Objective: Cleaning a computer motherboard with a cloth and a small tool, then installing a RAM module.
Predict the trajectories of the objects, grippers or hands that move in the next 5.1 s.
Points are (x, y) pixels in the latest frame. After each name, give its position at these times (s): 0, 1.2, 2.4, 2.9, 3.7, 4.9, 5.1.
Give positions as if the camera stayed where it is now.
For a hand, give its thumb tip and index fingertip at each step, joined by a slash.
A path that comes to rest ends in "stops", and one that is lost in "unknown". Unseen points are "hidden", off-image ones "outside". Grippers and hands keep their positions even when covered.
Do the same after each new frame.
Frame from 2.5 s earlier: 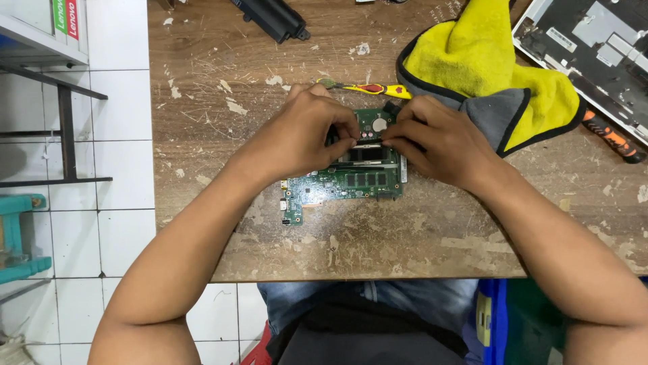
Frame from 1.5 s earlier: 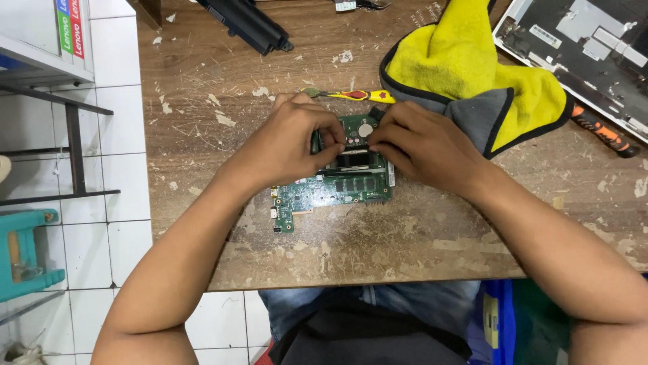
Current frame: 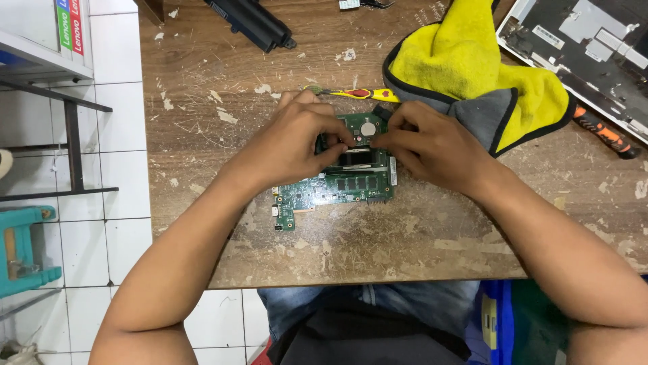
left hand: (342, 152)/(346, 149) (341, 150)/(343, 148) (343, 150)/(347, 148) (342, 149)/(348, 149) (351, 176)/(349, 152) (358, 174)/(351, 153) (359, 177)/(352, 153)
right hand: (386, 139)/(379, 145) (386, 140)/(376, 142) (391, 139)/(377, 148) (387, 136)/(377, 131) (405, 127)/(393, 102) (375, 156)/(372, 152) (378, 143)/(372, 139)

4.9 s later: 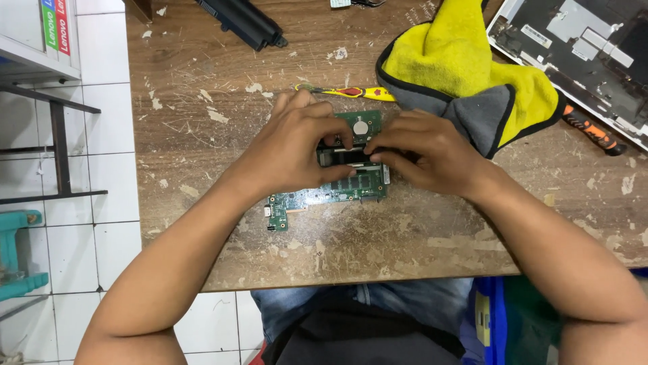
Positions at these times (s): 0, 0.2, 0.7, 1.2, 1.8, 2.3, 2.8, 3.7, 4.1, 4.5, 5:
left hand: (351, 173)/(344, 151) (352, 176)/(345, 152) (347, 176)/(343, 151) (337, 177)/(344, 149) stops
right hand: (368, 154)/(364, 151) (370, 142)/(365, 138) (372, 143)/(366, 140) (352, 155)/(350, 153) (349, 159)/(344, 155) (349, 154)/(345, 152) (343, 157)/(339, 154) (351, 151)/(349, 149) (347, 154)/(343, 152) (352, 152)/(352, 147) (348, 153)/(349, 150)

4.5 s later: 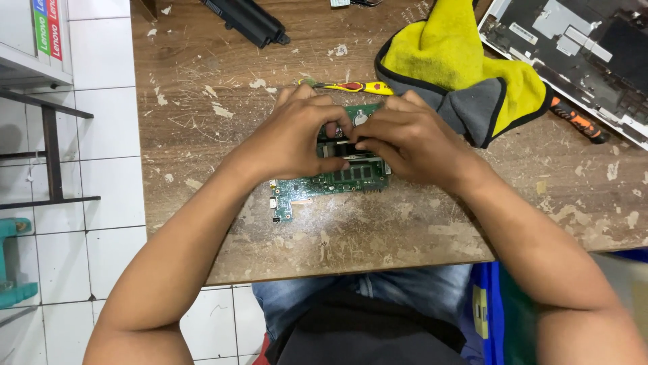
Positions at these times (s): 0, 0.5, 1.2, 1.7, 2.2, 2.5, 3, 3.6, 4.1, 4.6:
left hand: (341, 169)/(345, 140) (342, 167)/(344, 140) (342, 170)/(346, 139) (357, 174)/(363, 136) (330, 167)/(363, 128) (329, 162)/(360, 132) (330, 161)/(360, 136) (323, 160)/(355, 137) (336, 157)/(355, 140) (344, 150)/(355, 137)
right hand: (356, 142)/(355, 138) (352, 144)/(352, 140) (364, 134)/(361, 127) (362, 142)/(360, 137) (347, 149)/(343, 143) (348, 147)/(344, 144) (348, 155)/(342, 152) (345, 150)/(341, 148) (346, 151)/(345, 147) (358, 142)/(356, 139)

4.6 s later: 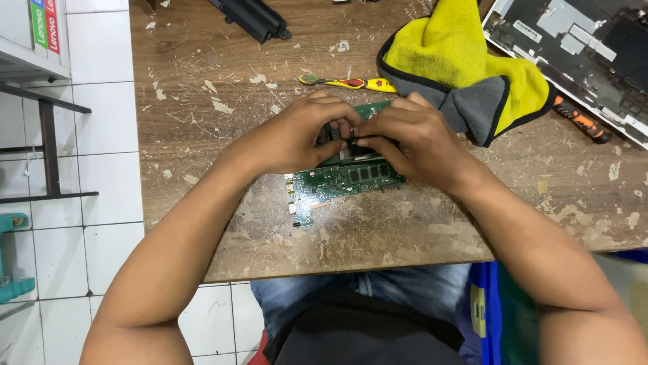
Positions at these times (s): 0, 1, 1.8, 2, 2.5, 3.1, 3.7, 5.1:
left hand: (345, 146)/(356, 133) (364, 143)/(362, 129) (357, 137)/(361, 126) (357, 137)/(361, 126) (358, 138)/(361, 126) (356, 141)/(361, 126) (347, 146)/(360, 127) (349, 147)/(359, 127)
right hand: (359, 139)/(358, 136) (383, 142)/(383, 132) (371, 138)/(369, 137) (373, 131)/(372, 130) (377, 135)/(373, 132) (370, 136)/(368, 134) (366, 140)/(364, 140) (384, 128)/(386, 128)

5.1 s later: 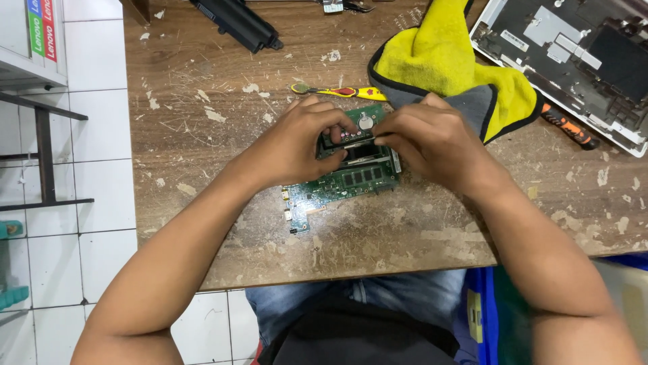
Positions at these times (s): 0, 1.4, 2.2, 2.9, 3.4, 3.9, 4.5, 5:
right hand: (375, 137)/(377, 137) (359, 157)/(362, 157) (357, 155)/(356, 152) (358, 149)/(359, 148) (363, 151)/(363, 149) (369, 149)/(372, 152) (361, 157)/(361, 158) (371, 154)/(373, 155)

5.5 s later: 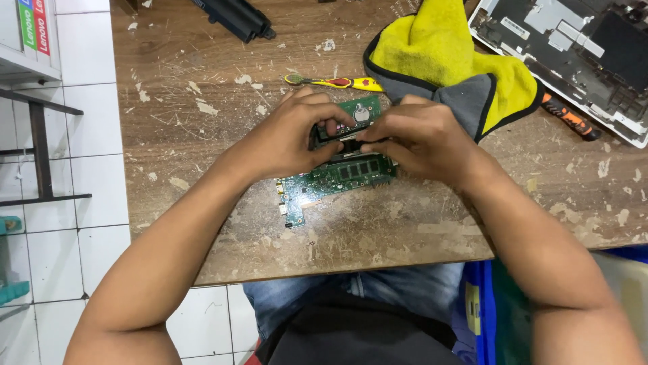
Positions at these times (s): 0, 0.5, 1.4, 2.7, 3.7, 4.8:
right hand: (360, 145)/(363, 142) (361, 151)/(362, 150) (358, 142)/(361, 143) (350, 146)/(350, 147) stops

